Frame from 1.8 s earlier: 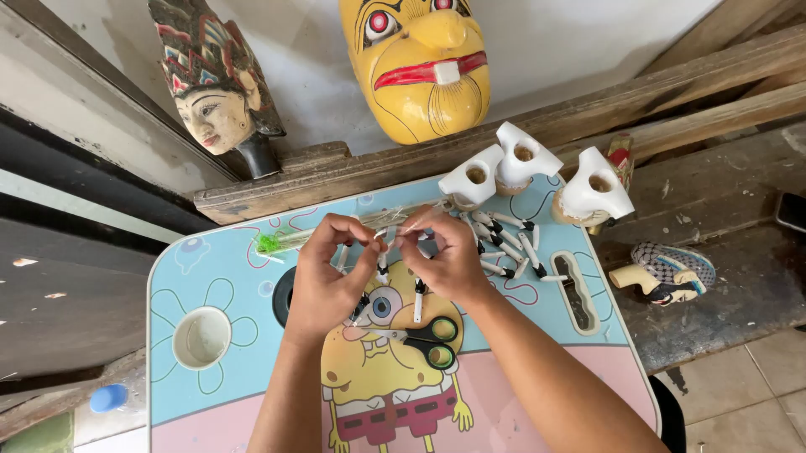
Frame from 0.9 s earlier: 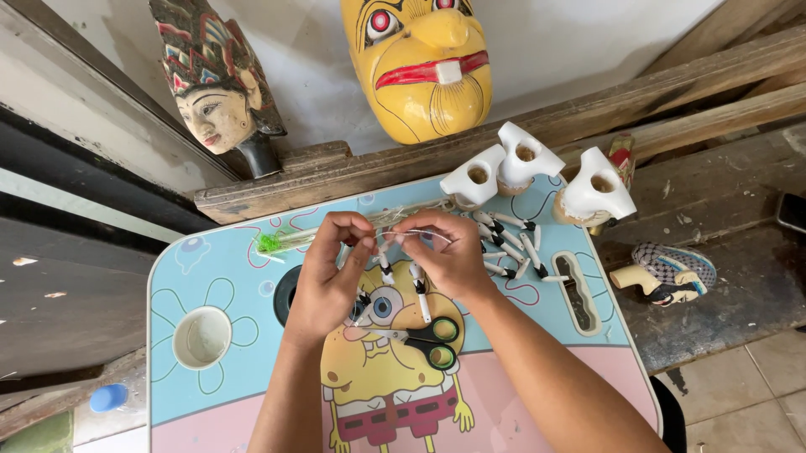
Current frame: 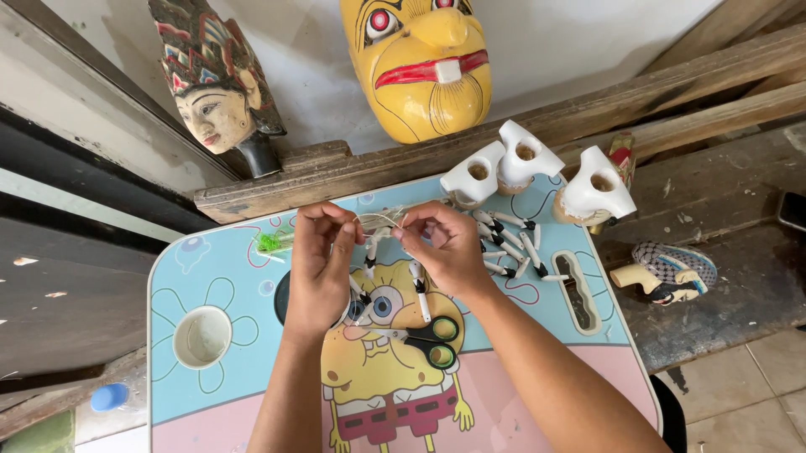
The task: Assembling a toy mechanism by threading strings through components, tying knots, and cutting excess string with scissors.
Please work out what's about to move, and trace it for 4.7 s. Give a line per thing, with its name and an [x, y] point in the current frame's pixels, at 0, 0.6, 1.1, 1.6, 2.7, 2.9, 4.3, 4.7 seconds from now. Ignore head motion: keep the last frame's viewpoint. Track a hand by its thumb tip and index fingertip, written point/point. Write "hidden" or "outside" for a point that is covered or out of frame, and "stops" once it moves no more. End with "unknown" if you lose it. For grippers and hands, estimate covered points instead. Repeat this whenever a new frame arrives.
white puppet arm piece with black band: [371, 257] [366, 255] [377, 278] [377, 283] [382, 281] [380, 283] [383, 270] [382, 268]
thin white string: [377, 219] [358, 219] [382, 225] [385, 233] [383, 241] [381, 240] stops
left hand: [345, 227]/[341, 216] [350, 227]/[324, 205] [376, 244]/[374, 207] [381, 250]/[383, 216] [377, 239]/[381, 227] [377, 238]/[380, 228] [376, 238]/[374, 233] [375, 235]/[371, 234]
right hand: [392, 233]/[397, 223] [395, 230]/[395, 222] [391, 238]/[391, 231] [388, 244]/[387, 238] [387, 237]/[384, 220] [384, 239]/[385, 230] stops

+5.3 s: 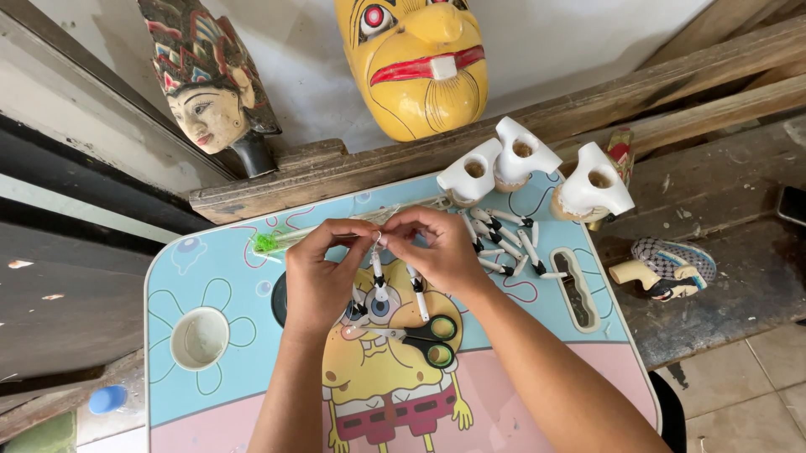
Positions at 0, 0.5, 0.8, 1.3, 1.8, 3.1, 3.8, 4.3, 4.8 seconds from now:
white puppet arm piece with black band: [378, 276] [380, 275] [380, 277] [378, 276] [371, 260] [374, 248] [376, 260] stops
left hand: [373, 233]/[370, 234] [376, 235]/[369, 233] [375, 236]/[368, 234] [373, 233]/[365, 231] [365, 231]/[352, 221] [325, 221]/[309, 225] [325, 222]/[305, 224] [350, 224]/[312, 200] [370, 236]/[317, 198]
right hand: [382, 243]/[380, 231] [382, 237]/[377, 229] [382, 242]/[378, 235] [385, 231]/[380, 218] [398, 225]/[393, 220] [404, 219]/[405, 219] [400, 220]/[403, 219] [396, 218]/[393, 214] [394, 222]/[390, 216]

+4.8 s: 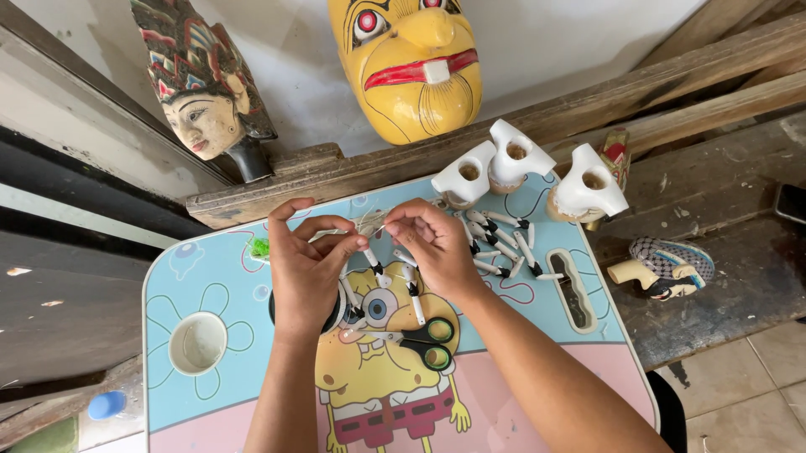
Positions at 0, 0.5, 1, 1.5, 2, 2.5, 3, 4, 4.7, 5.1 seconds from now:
thin white string: [373, 232] [374, 235] [377, 238] [368, 235] [368, 226] [352, 240] [351, 237] [360, 237] stops
left hand: [366, 239]/[312, 202] [376, 244]/[340, 212] [378, 251]/[347, 219] [364, 244]/[346, 222] [367, 247]/[341, 219] [357, 245]/[343, 218] [357, 241]/[346, 223] [367, 240]/[349, 228] stops
right hand: [389, 226]/[385, 220] [382, 232]/[378, 227] [384, 233]/[382, 225] [377, 249]/[383, 196] [386, 250]/[380, 202] [366, 262]/[364, 220] [374, 249]/[369, 226] [378, 241]/[373, 215] [382, 244]/[376, 213] [389, 237]/[380, 216]

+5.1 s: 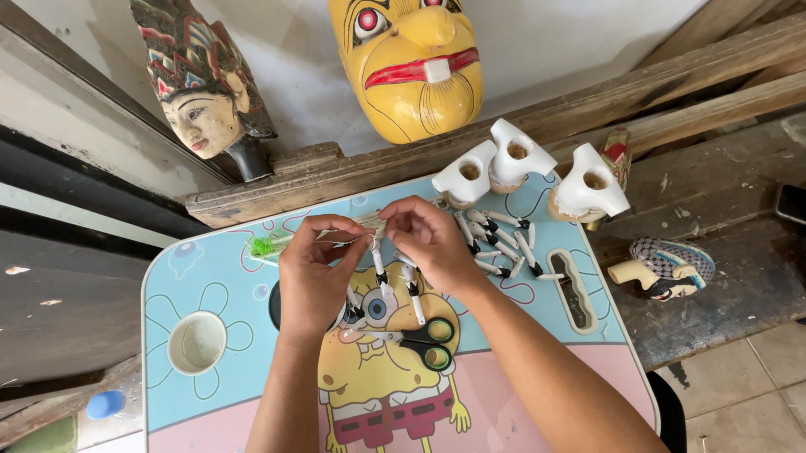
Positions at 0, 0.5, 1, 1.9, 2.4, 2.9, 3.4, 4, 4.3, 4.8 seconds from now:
white puppet arm piece with black band: [379, 273] [371, 269] [366, 252] [367, 252] [368, 256] [375, 254] [384, 250] [394, 252] stops
thin white string: [361, 232] [358, 230] [368, 221] [370, 221] [367, 229] [365, 234] [373, 243] hidden hidden hidden
left hand: [368, 240]/[350, 230] [365, 236]/[348, 227] [349, 230]/[336, 227] [341, 232]/[330, 221] [353, 242]/[345, 225] [337, 233]/[337, 221] [329, 232]/[332, 220] [328, 237]/[337, 225] [329, 237]/[338, 227] [323, 243]/[331, 230]
right hand: [389, 236]/[380, 215] [383, 226]/[375, 217] [398, 218]/[390, 219] [404, 217]/[396, 214] [376, 250]/[363, 224] [384, 243]/[379, 226] [392, 233]/[383, 219] [405, 233]/[386, 221] [407, 237]/[386, 223] [414, 239]/[387, 225]

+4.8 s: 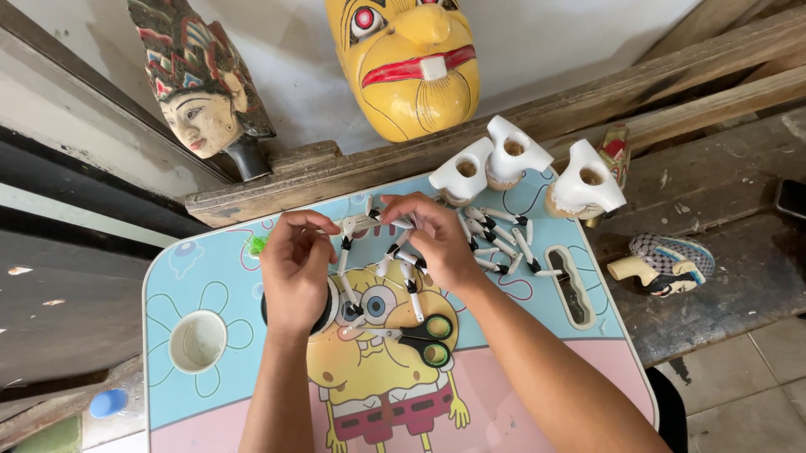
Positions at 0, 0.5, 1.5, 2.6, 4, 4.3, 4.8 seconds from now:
white puppet arm piece with black band: [393, 248] [395, 247] [399, 243] [398, 245] [373, 264] stops
left hand: [321, 242]/[328, 229] [344, 252]/[356, 242] [392, 274]/[393, 260] [383, 271]/[385, 262] [338, 232]/[341, 218] stops
right hand: [412, 238]/[385, 223] [422, 242]/[391, 227] [421, 248]/[381, 223] [419, 257]/[376, 222] [368, 312]/[360, 296] [368, 310]/[360, 300] [370, 279]/[368, 276]

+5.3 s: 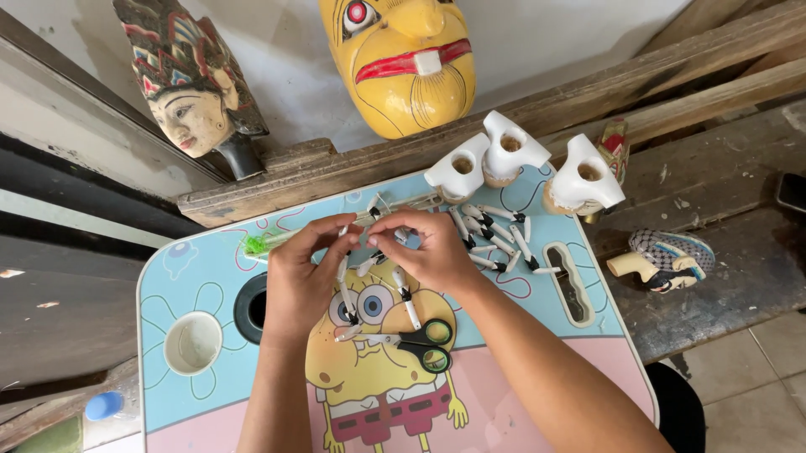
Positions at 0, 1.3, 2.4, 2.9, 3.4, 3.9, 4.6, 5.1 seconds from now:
white puppet arm piece with black band: [343, 254] [344, 251] [343, 251] [347, 251] [356, 255] stops
left hand: [352, 239]/[355, 217] [357, 240]/[351, 225] [354, 240]/[350, 222] [360, 242]/[355, 224] [369, 247]/[361, 226] [374, 254]/[363, 230] [374, 255]/[366, 233] [372, 253]/[355, 225]

